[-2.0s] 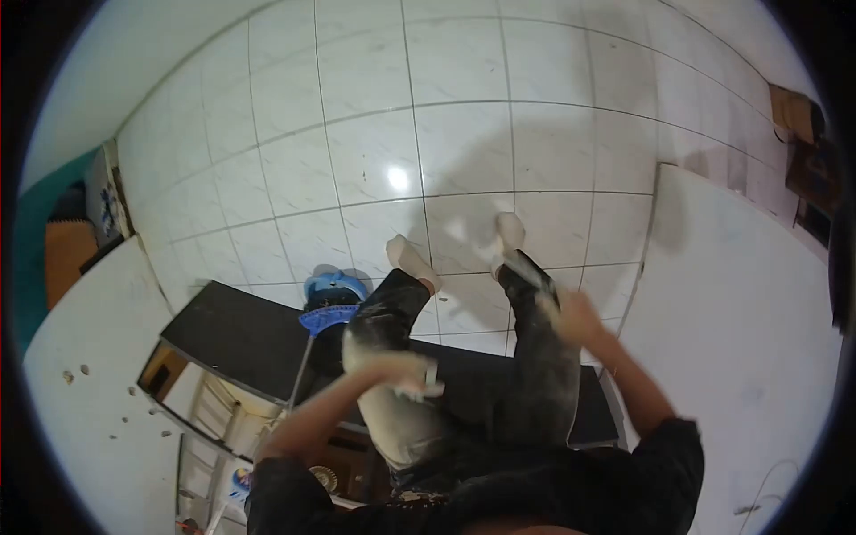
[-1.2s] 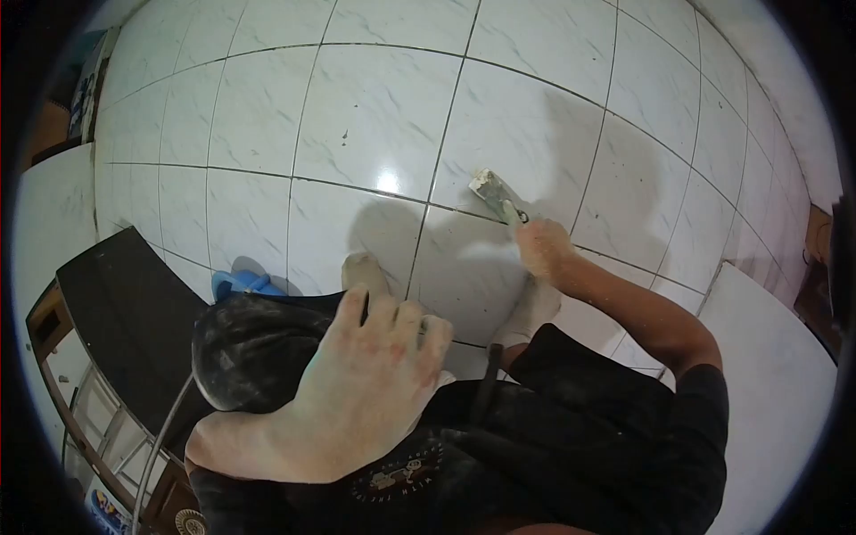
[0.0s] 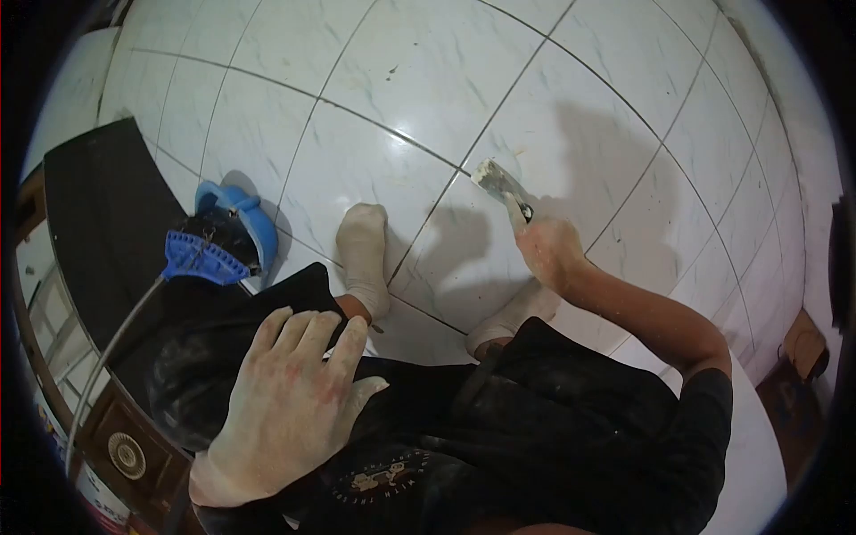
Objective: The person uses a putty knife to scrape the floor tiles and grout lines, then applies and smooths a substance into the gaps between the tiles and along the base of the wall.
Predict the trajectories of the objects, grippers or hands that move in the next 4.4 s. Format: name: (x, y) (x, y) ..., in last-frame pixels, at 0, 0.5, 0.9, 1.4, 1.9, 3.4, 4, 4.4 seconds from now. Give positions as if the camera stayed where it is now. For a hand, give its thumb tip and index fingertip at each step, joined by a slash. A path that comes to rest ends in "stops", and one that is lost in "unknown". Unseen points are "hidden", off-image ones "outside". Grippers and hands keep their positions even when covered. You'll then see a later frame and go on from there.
metal putty knife: (508, 195) (433, 201) (429, 198) (426, 196) (426, 200) (417, 199) (412, 189) (410, 200)
left hand: (372, 382)/(354, 324) (338, 377)/(314, 326) (333, 376)/(311, 325) (330, 366)/(306, 317) (331, 365)/(312, 317) (329, 385)/(309, 334) (333, 378)/(311, 327) (339, 383)/(316, 330)
right hand: (534, 238)/(522, 209) (462, 236)/(452, 215) (459, 237)/(459, 228) (454, 232)/(450, 216) (453, 243)/(457, 240) (433, 236)/(431, 228) (435, 223)/(435, 211) (429, 236)/(431, 230)

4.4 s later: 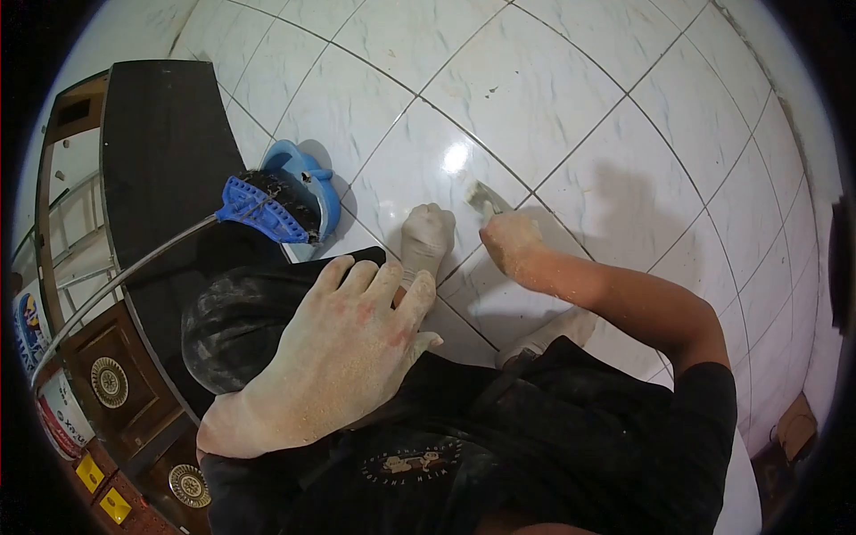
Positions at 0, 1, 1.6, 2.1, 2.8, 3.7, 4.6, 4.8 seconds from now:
metal putty knife: (490, 207) (483, 198) (495, 207) (539, 182) (516, 111) (474, 106) (481, 114) (464, 94)
left hand: (430, 340)/(421, 286) (427, 343)/(421, 284) (426, 340)/(423, 282) (513, 335)/(558, 307) (408, 144)/(415, 123) (462, 97)/(478, 109) (473, 108)/(486, 119) (454, 88)/(470, 99)
right hand: (500, 243)/(501, 239) (495, 230)/(498, 223) (512, 237)/(502, 211) (558, 207)/(561, 193) (529, 120)/(543, 129) (471, 108)/(476, 118) (477, 112)/(481, 123) (458, 92)/(462, 101)

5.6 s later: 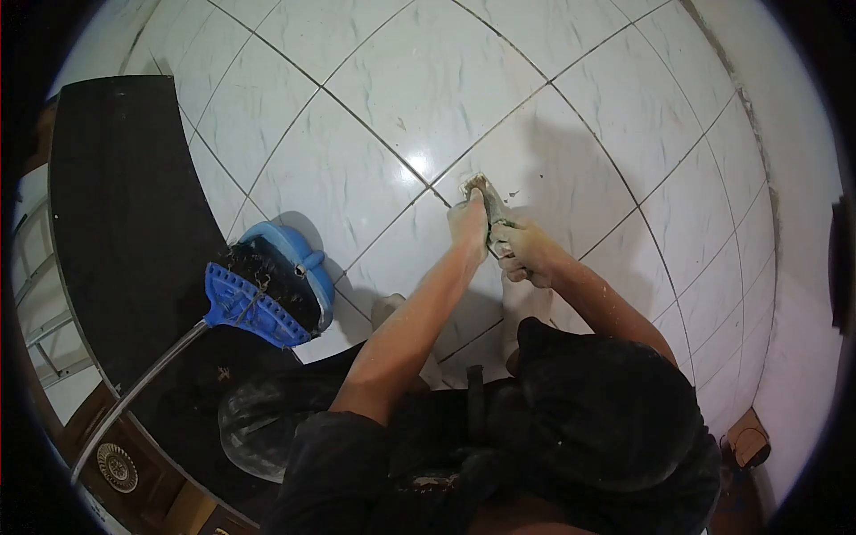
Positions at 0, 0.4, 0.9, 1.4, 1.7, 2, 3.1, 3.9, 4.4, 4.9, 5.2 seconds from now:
metal putty knife: (494, 214) (485, 216) (488, 226) (491, 229) (479, 212) (478, 209) (498, 204) (523, 202) (515, 209) (429, 151) (430, 160)
left hand: (475, 192)/(491, 210) (469, 194)/(484, 209) (471, 197)/(484, 213) (471, 207)/(479, 218) (463, 190)/(477, 210) (459, 183)/(476, 198) (482, 177)/(490, 195) (510, 175)/(510, 194) (496, 186)/(508, 201) (409, 133)/(427, 143) (414, 145)/(429, 154)
right hand: (497, 232)/(502, 239) (485, 234)/(492, 238) (485, 240)/(489, 246) (485, 248)/(494, 256) (478, 230)/(481, 239) (478, 228)/(478, 233) (497, 227)/(498, 230) (520, 216)/(522, 224) (518, 228)/(518, 234) (430, 162)/(430, 166) (429, 179)/(433, 182)

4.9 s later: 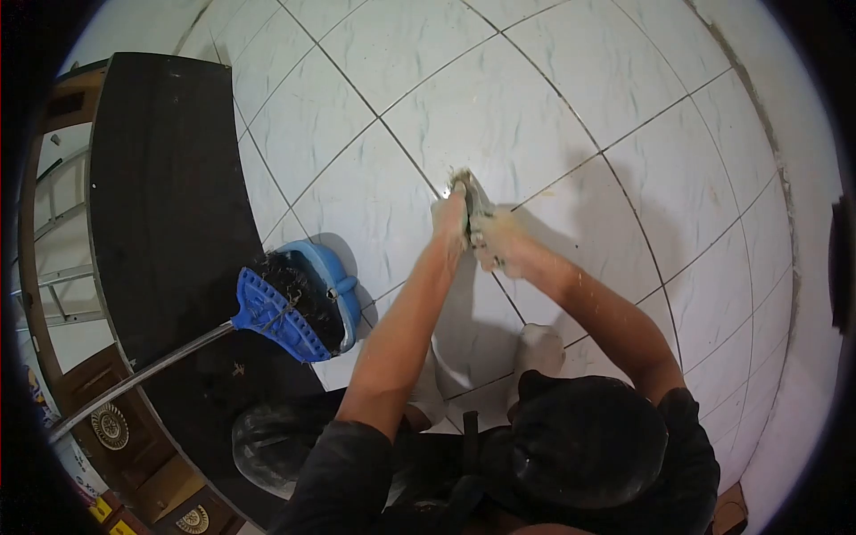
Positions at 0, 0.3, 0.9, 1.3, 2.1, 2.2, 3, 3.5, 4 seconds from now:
metal putty knife: (475, 209) (475, 217) (470, 212) (472, 212) (471, 191) (475, 198) (472, 207) (468, 197) (484, 215)
small green scouring pad: hidden hidden (459, 228) (456, 231) (455, 197) (456, 210) (453, 208) (451, 207) (471, 231)
right hand: (474, 222)/(474, 226) (471, 239)/(474, 244) (460, 225)/(462, 228) (461, 231)/(458, 233) (458, 209)/(460, 209) (459, 215)/(460, 215) (459, 230)/(460, 229) (466, 214)/(470, 220) (488, 251)/(491, 231)

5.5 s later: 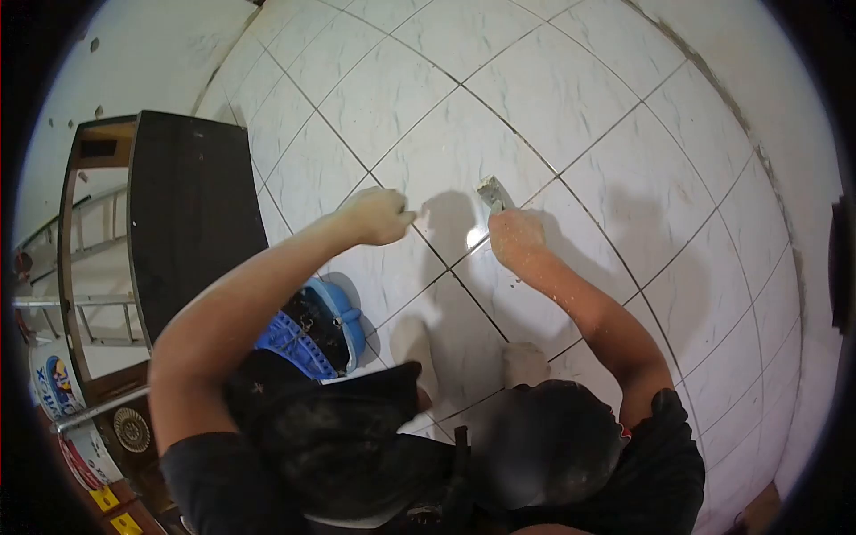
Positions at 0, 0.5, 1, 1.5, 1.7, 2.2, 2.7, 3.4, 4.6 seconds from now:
metal putty knife: (496, 203) (453, 156) (591, 243) (655, 342) (638, 308) (636, 231) (624, 233) stops
small green scouring pad: hidden (438, 244) (495, 263) (481, 250) (448, 203) hidden hidden hidden hidden
left hand: (414, 215)/(391, 217) (452, 248)/(446, 259) (506, 258)/(501, 267) (493, 245)/(492, 259) (463, 198)/(458, 208) (527, 313)/(528, 280) (516, 308)/(524, 277) stops
right hand: (504, 230)/(505, 230) (461, 187)/(464, 188) (602, 274)/(606, 262) (651, 377)/(659, 357) (634, 343)/(641, 320) (624, 267)/(627, 265) (614, 267)/(614, 270) (614, 261)/(613, 264) (605, 258)/(604, 261)

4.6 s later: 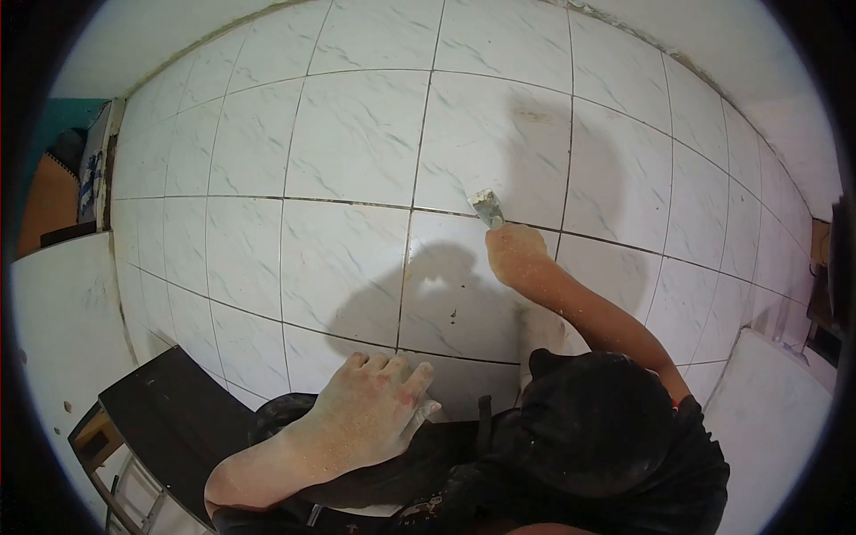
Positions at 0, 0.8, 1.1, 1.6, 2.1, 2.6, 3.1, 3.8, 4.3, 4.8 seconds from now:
metal putty knife: (492, 214) (505, 205) (513, 215) (515, 215) (512, 205) (510, 205) (513, 204) (509, 208) (494, 226) (480, 205)
left hand: (430, 408)/(421, 371) (427, 414)/(418, 375) (433, 414)/(422, 372) (435, 414)/(423, 374) (432, 413)/(422, 374) (428, 413)/(417, 374) (433, 412)/(423, 371) (428, 413)/(418, 374) (425, 412)/(412, 374) (419, 419)/(405, 385)
right hand: (498, 250)/(502, 251) (514, 238)/(514, 237) (522, 245)/(525, 247) (525, 244)/(525, 244) (524, 235)/(524, 237) (524, 234)/(523, 233) (521, 233)/(522, 234) (516, 240)/(520, 240) (503, 259)/(507, 260) (500, 234)/(502, 235)

